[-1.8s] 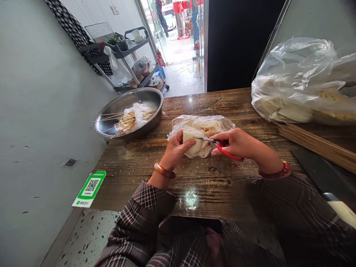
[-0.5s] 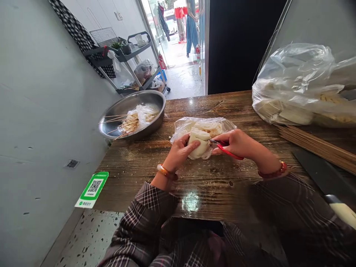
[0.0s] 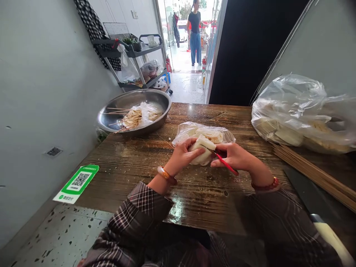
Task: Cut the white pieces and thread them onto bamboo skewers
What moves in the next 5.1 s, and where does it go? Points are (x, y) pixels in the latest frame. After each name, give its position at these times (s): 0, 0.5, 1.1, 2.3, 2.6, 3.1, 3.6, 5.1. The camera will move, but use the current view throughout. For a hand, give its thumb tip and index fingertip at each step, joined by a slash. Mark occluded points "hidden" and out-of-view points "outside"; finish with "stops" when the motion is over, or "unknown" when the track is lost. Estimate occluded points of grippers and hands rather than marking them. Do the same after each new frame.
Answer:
red-handled scissors: (218, 155) (215, 151) (213, 148) (195, 132) (216, 139) (225, 151) (221, 155) (219, 154)
white food block: (202, 151) (198, 150) (194, 147) (181, 138) (188, 142) (191, 144) (197, 145) (199, 146)
left hand: (206, 151)/(203, 142) (202, 149)/(199, 143) (197, 143)/(196, 138) (174, 128)/(182, 119) (183, 135)/(189, 127) (190, 136)/(192, 134) (200, 145)/(198, 136) (200, 144)/(202, 140)
right hand: (208, 166)/(208, 157) (208, 158)/(216, 159) (205, 152)/(211, 154) (195, 132)/(200, 128) (206, 143)/(210, 137) (214, 158)/(213, 146) (214, 166)/(210, 150) (213, 166)/(209, 152)

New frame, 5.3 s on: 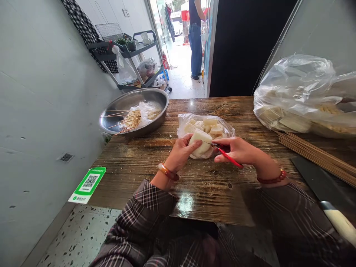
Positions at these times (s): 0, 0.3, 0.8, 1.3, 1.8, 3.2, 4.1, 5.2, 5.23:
red-handled scissors: (220, 148) (220, 149) (219, 146) (214, 145) (214, 144) (220, 142) (222, 147) stops
white food block: (200, 142) (201, 143) (200, 142) (200, 144) (199, 146) (193, 137) (200, 139) stops
left hand: (203, 141)/(204, 137) (206, 143)/(207, 139) (199, 139)/(203, 137) (202, 142)/(204, 137) (202, 142)/(202, 141) (195, 137)/(194, 129) (204, 141)/(203, 134) (201, 139)/(200, 133) (200, 139)/(200, 133)

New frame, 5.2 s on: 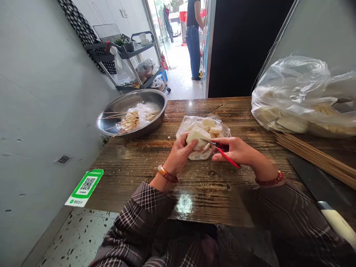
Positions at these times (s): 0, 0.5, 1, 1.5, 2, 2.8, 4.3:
white food block: (199, 138) (202, 141) (199, 142) (202, 144) (198, 145) (194, 136) (196, 138)
right hand: (210, 160)/(207, 143) (209, 159)/(213, 154) (208, 156)/(208, 149) (206, 159)/(213, 156) (205, 148)/(207, 146) (213, 158)/(211, 144) (209, 156)/(211, 152)

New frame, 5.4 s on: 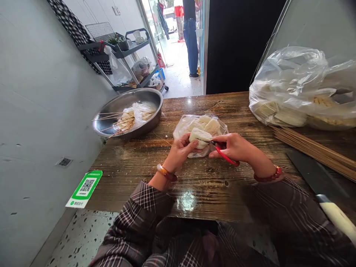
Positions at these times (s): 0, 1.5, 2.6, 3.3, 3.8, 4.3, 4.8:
white food block: (200, 138) (198, 139) (190, 133) (195, 134) (193, 135) (196, 136) (197, 138)
left hand: (201, 142)/(202, 135) (197, 142)/(199, 138) (190, 135)/(190, 130) (196, 139)/(193, 133) (193, 137)/(192, 134) (197, 140)/(194, 137) (198, 141)/(195, 140)

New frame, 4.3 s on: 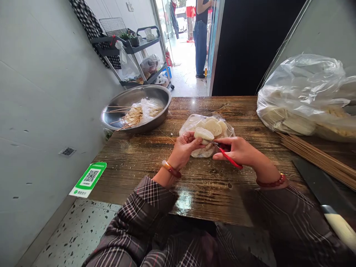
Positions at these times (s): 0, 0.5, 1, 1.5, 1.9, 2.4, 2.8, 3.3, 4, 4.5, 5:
red-handled scissors: (220, 148) (221, 148) (219, 148) (218, 149) (219, 149) (217, 144) (219, 148) (216, 152) (229, 136) (242, 145) (253, 147)
white food block: (204, 135) (204, 138) (205, 136) (207, 139) (206, 139) (205, 139) (189, 132) (185, 132) (189, 137) (186, 136) (180, 129)
left hand: (204, 139)/(201, 136) (205, 140)/(202, 139) (202, 138)/(202, 137) (206, 141)/(205, 140) (206, 140)/(206, 138) (206, 141)/(204, 138) (189, 129)/(187, 130) (186, 129)/(184, 130) (191, 140)/(190, 138) (189, 138)/(188, 136) (183, 132)/(182, 131)
right hand: (213, 158)/(210, 144) (212, 155)/(213, 150) (212, 156)/(211, 146) (209, 154)/(216, 153) (210, 153)/(219, 153) (209, 148)/(216, 147) (209, 156)/(211, 148) (203, 157)/(202, 151) (217, 139)/(213, 133) (229, 142)/(228, 133) (240, 150)/(252, 133)

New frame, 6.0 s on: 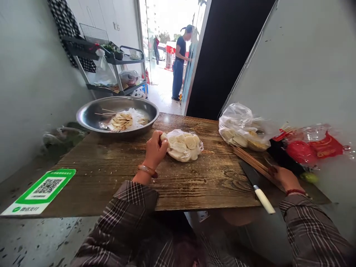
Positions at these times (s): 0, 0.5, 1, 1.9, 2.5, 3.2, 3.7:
red-handled scissors: (271, 169) (277, 172) (283, 176) stops
white food block: (164, 137) (162, 136) (162, 127) (160, 108) (161, 135) (159, 148) hidden
small plastic bag of white slices: (183, 145) (184, 148) (189, 148) (188, 143) (188, 154) (189, 157) (185, 147)
left hand: (166, 140)/(165, 140) (164, 138)/(165, 137) (181, 143)/(180, 141) (158, 104)/(159, 104) (158, 132)/(160, 130) (159, 146)/(162, 141) unknown
right hand: (276, 171)/(272, 171) (250, 154)/(248, 151) unknown

